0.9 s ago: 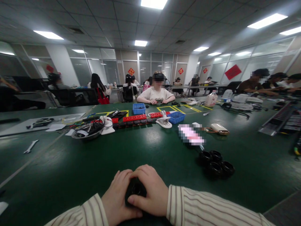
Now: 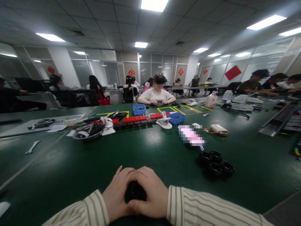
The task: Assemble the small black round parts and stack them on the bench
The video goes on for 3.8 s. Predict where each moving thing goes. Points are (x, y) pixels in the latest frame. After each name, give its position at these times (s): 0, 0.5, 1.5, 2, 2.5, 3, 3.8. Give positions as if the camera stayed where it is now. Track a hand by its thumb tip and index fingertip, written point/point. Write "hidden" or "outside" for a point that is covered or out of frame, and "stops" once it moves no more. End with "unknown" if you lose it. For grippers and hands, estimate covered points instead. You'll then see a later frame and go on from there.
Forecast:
left hand: (138, 206)/(139, 177) (132, 201)/(139, 186) (133, 201)/(137, 190) (137, 216)/(142, 178) (135, 206)/(141, 194) (136, 210)/(143, 180) (133, 205)/(143, 194)
right hand: (128, 208)/(127, 185) (133, 203)/(129, 187) (134, 200)/(130, 192) (134, 203)/(127, 192) (131, 206)/(130, 197) (138, 208)/(125, 197) (140, 207)/(129, 211)

